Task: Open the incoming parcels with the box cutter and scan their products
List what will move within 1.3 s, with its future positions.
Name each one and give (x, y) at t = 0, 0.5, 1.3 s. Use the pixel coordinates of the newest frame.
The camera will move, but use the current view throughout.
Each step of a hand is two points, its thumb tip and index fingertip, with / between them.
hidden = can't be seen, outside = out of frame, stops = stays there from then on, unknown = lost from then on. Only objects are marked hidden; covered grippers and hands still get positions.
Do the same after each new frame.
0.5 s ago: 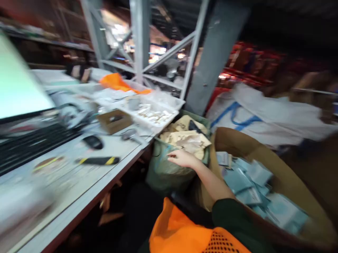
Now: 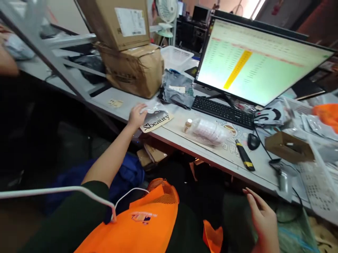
left hand: (146, 112)/(146, 107) (132, 102)/(131, 103) unknown
right hand: (250, 195)/(247, 191) (286, 180)/(297, 182) (284, 184)/(287, 180)

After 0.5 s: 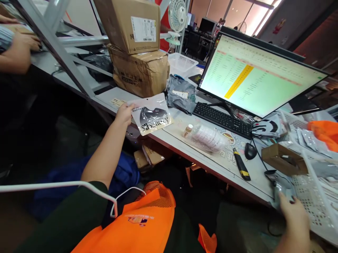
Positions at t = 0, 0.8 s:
right hand: (279, 191)/(290, 194) (277, 194)/(280, 191)

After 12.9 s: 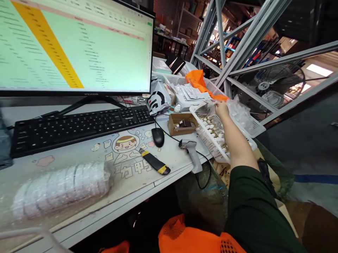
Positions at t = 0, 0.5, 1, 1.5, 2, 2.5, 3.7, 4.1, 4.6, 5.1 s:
right hand: (215, 105)/(214, 105) (210, 105)/(208, 102) (204, 109)/(201, 98) (152, 141)/(155, 129) stops

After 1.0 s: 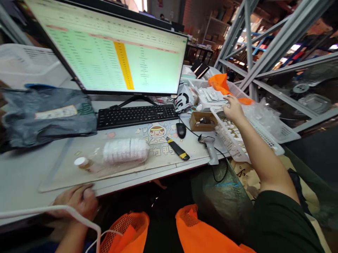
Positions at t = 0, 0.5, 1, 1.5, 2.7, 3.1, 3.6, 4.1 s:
small bottle with white cap: (84, 164) (84, 164) (87, 164) (87, 164) (48, 165) stops
left hand: (91, 192)/(94, 187) (78, 192)/(80, 188) (93, 170)/(79, 154) (96, 171)/(94, 164) (94, 129)/(103, 127) (122, 128)/(118, 120) stops
right hand: (223, 107)/(222, 98) (175, 132)/(178, 123) stops

